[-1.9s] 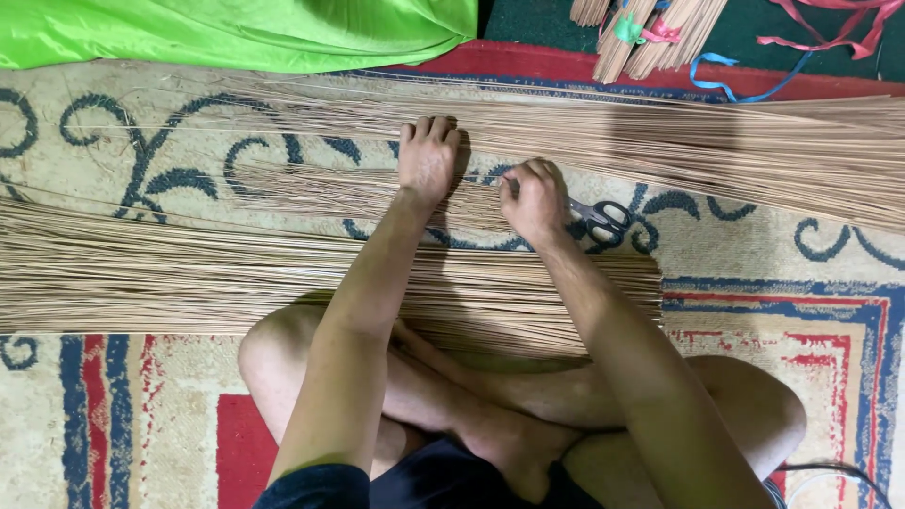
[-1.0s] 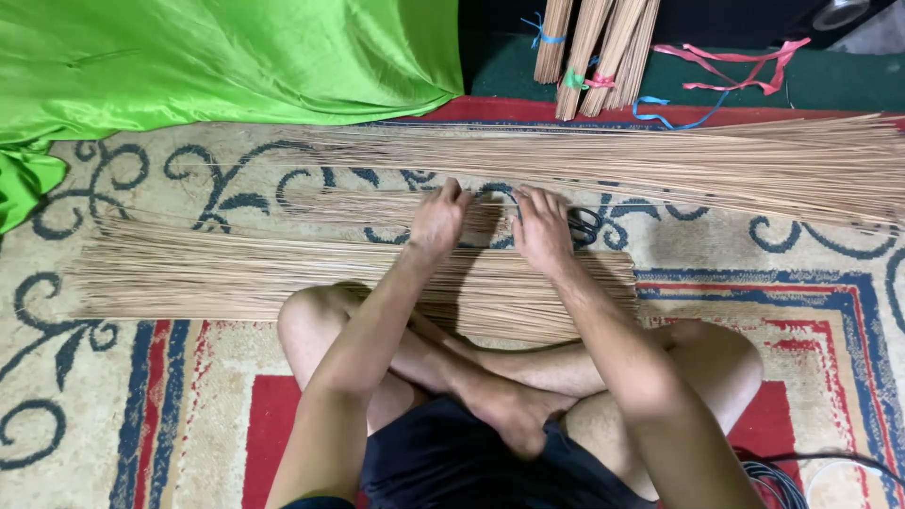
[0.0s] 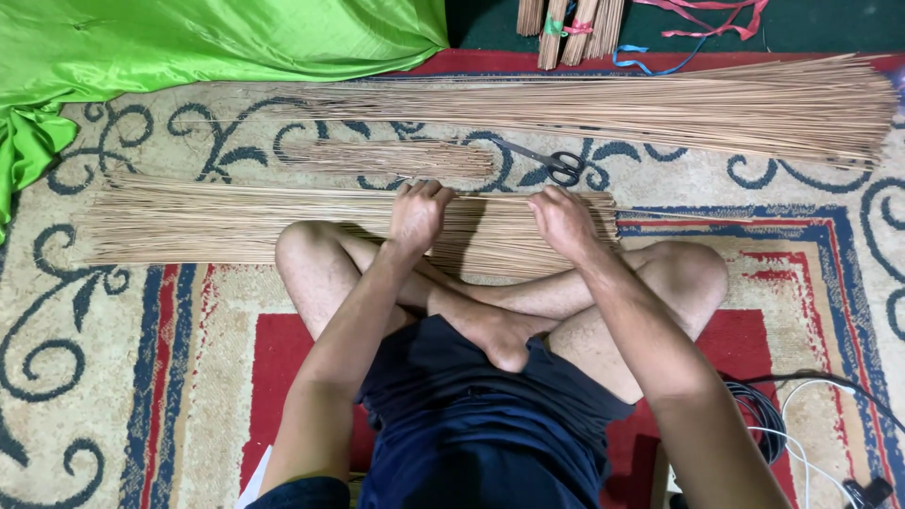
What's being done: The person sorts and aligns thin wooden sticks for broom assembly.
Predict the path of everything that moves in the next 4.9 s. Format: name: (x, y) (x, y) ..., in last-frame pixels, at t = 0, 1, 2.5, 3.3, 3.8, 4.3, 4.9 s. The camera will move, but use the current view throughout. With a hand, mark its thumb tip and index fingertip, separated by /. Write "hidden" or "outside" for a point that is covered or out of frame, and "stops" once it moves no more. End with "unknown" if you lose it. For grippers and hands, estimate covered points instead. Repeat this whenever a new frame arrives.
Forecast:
few long thin wooden sticks: (474, 197) (410, 196) (397, 196) (390, 194) (400, 191) (400, 203) (390, 194)
left hand: (446, 200)/(450, 201) (457, 204)/(456, 205) (486, 219)/(487, 214) (489, 222)/(492, 214) (491, 188)/(491, 168) (578, 223)/(588, 173) (540, 215)/(552, 183)
right hand: (532, 207)/(530, 206) (552, 210)/(550, 210) (610, 215)/(605, 215) (609, 214)/(607, 214) (610, 196)/(606, 186) (603, 208)/(600, 196) (596, 203)/(595, 194)

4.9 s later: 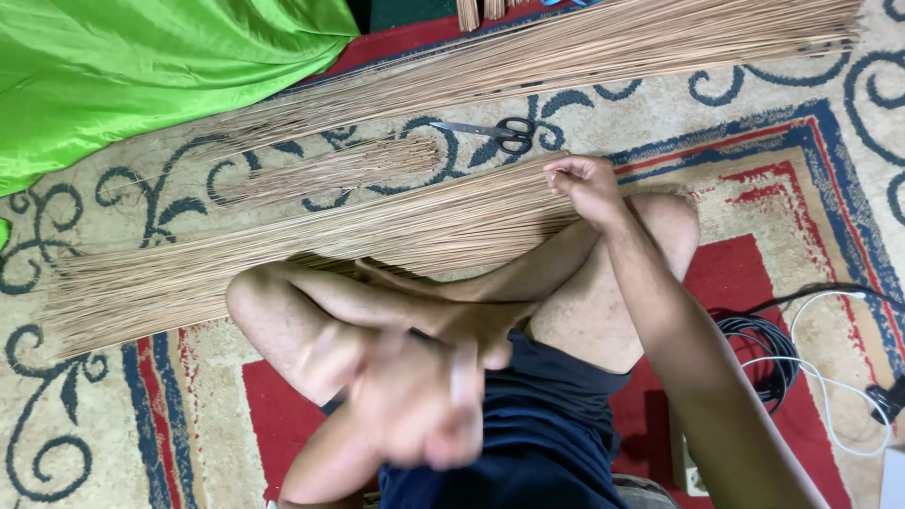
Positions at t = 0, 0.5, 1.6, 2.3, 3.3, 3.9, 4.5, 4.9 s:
few long thin wooden sticks: (332, 221) (330, 220) (321, 221) (319, 231) (340, 227) (378, 218) (422, 212) (497, 200)
left hand: (462, 235)/(467, 198) (443, 200)/(441, 199) (435, 202)/(433, 214) (425, 210)/(432, 217) (416, 218)/(427, 218) (407, 226)/(412, 225) (428, 232)/(434, 233) (418, 228)/(428, 227)
right hand: (549, 176)/(546, 166) (560, 158)/(557, 149) (548, 169)/(558, 153) (528, 176)/(551, 141) (504, 210)/(503, 207) (532, 203)/(528, 202) (501, 211)/(495, 209) (507, 207)/(502, 205)

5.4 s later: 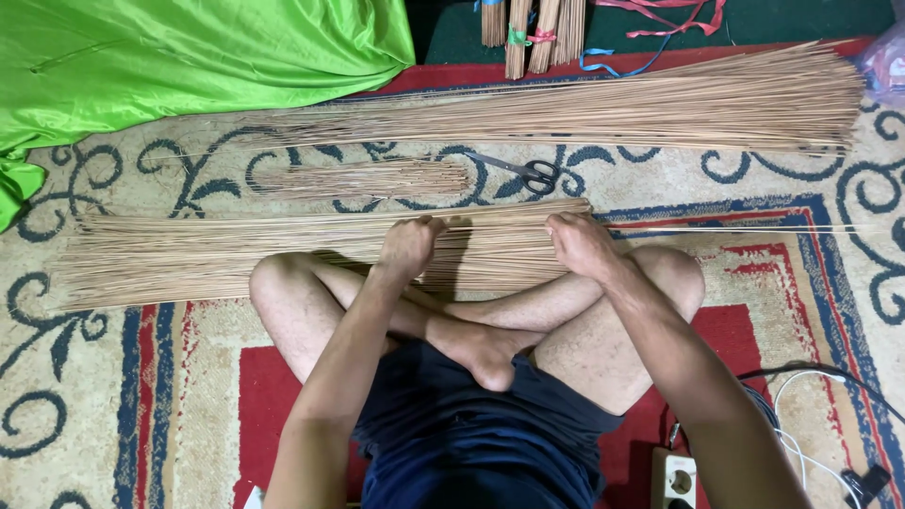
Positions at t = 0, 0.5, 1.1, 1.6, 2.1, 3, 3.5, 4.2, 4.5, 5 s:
black-handled scissors: (522, 171) (522, 171) (522, 171) (522, 171) (522, 171) (514, 167) (523, 173) (458, 172) (454, 175) (450, 176)
few long thin wooden sticks: (559, 225) (580, 231) (601, 237) (643, 249) (643, 255) (633, 245) (611, 242) (618, 249) (612, 253) (609, 254)
left hand: (430, 237)/(437, 238) (448, 239)/(453, 237) (446, 244)/(451, 245) (439, 251)/(449, 252) (435, 232)/(429, 221) (408, 206)/(418, 195) (418, 199)/(428, 187) (428, 195)/(439, 183) (430, 196)/(443, 186) (432, 195)/(446, 192)
right hand: (552, 237)/(550, 234) (537, 234)/(537, 234) (530, 235)/(528, 235) (502, 254)/(494, 252) (473, 231)/(467, 234) (522, 180)/(521, 181) (538, 196)/(543, 194) (467, 205)/(484, 187) (478, 189)/(491, 184) (474, 187)/(494, 174)

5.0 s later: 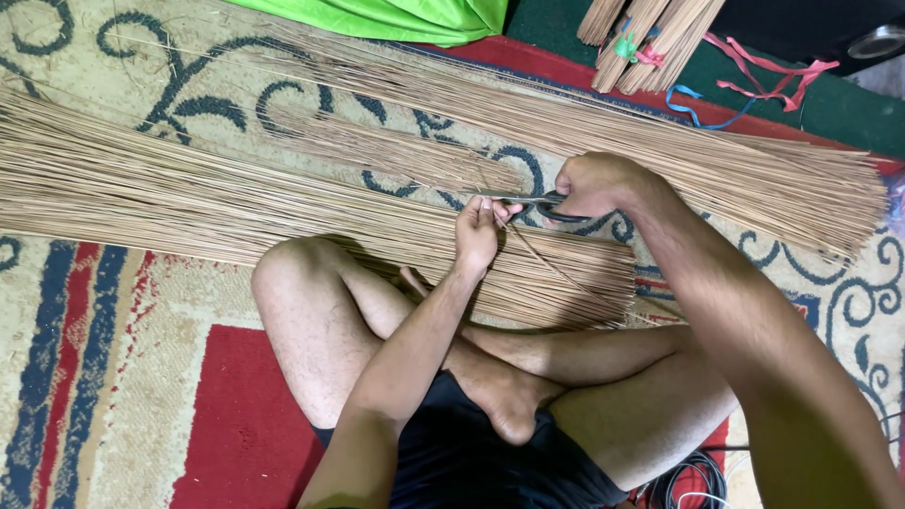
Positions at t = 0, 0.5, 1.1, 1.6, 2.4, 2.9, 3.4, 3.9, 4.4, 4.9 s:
black-handled scissors: (529, 199) (520, 195) (516, 186) (584, 198) (575, 198) stops
few long thin wooden sticks: (665, 332) (663, 331) (663, 324) (672, 324) (657, 299) (714, 328) (681, 303) (591, 271) (506, 252) (436, 236)
left hand: (483, 200)/(500, 203) (481, 202)/(498, 199) (478, 202)/(497, 196) (476, 204)/(492, 197) (413, 173)/(428, 162) (514, 259)/(517, 259) (494, 254)/(497, 249) (465, 239)/(454, 240) (511, 267)/(510, 267) (480, 258)/(487, 252)
right hand: (551, 220)/(578, 213) (548, 212)/(563, 203) (537, 204)/(548, 191) (592, 218)/(600, 206) (566, 263)/(553, 259) (545, 272)/(537, 270) (566, 276)/(557, 270) (582, 276)/(576, 271) (536, 270)/(533, 265) (556, 269)/(551, 261)

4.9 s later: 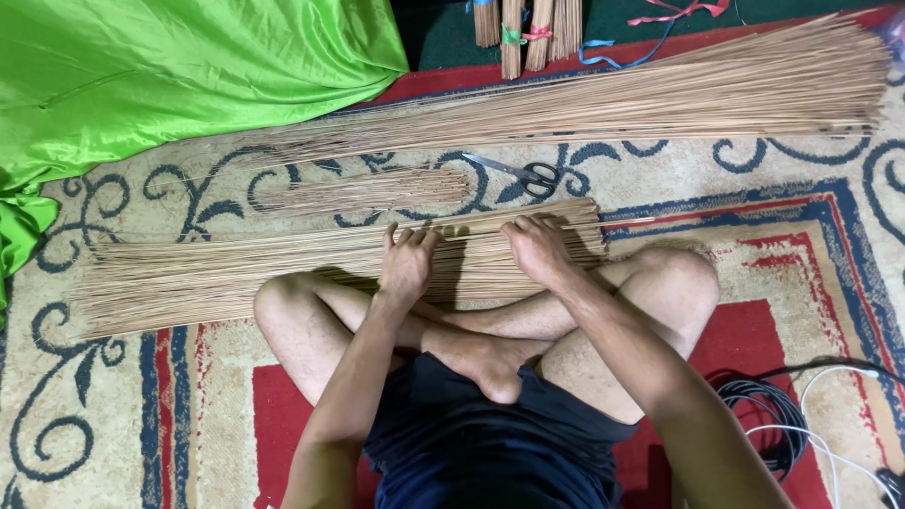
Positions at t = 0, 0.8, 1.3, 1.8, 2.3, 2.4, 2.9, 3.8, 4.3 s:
few long thin wooden sticks: (389, 243) (358, 248) (357, 248) (357, 248) hidden hidden hidden hidden hidden
left hand: (429, 249)/(437, 243) (407, 261)/(412, 251) (406, 257)/(414, 247) (409, 259)/(414, 250) (419, 256)/(417, 250) (422, 256)/(419, 249) (413, 240)/(412, 232) (357, 182)/(347, 183) (358, 163)/(353, 144)
right hand: (511, 239)/(505, 233) (517, 242)/(509, 233) (508, 239)/(507, 239) (505, 239)/(508, 240) (509, 240)/(510, 239) (512, 242)/(510, 238) (508, 244)/(508, 237) (414, 186)/(412, 180) (410, 140)/(407, 135)

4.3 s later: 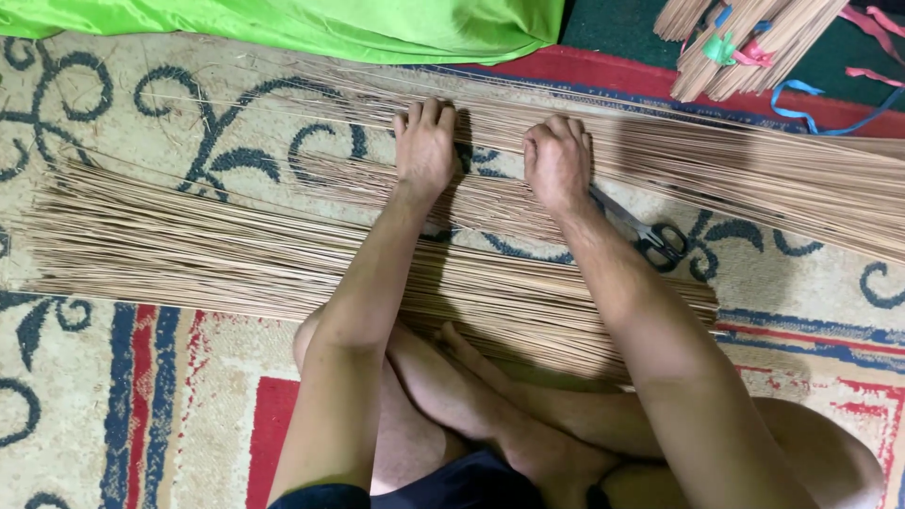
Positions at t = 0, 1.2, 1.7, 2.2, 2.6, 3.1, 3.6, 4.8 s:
few long thin wooden sticks: (594, 148) (628, 222) (649, 306) (636, 307) (615, 298) (602, 306) (566, 285) (496, 277)
left hand: (447, 151)/(450, 125) (474, 241)/(472, 235) (494, 292)/(489, 290) (498, 307)/(499, 301) (479, 296)/(470, 292) (539, 308)/(541, 307) (483, 288)/(482, 284) (543, 299)/(540, 299)
right hand: (528, 148)/(529, 141) (527, 227)/(527, 225) (555, 285)/(557, 282) (564, 283)/(567, 281) (596, 290)/(597, 284) (570, 307)/(571, 302) (626, 300)/(626, 294) (634, 311)/(628, 306)

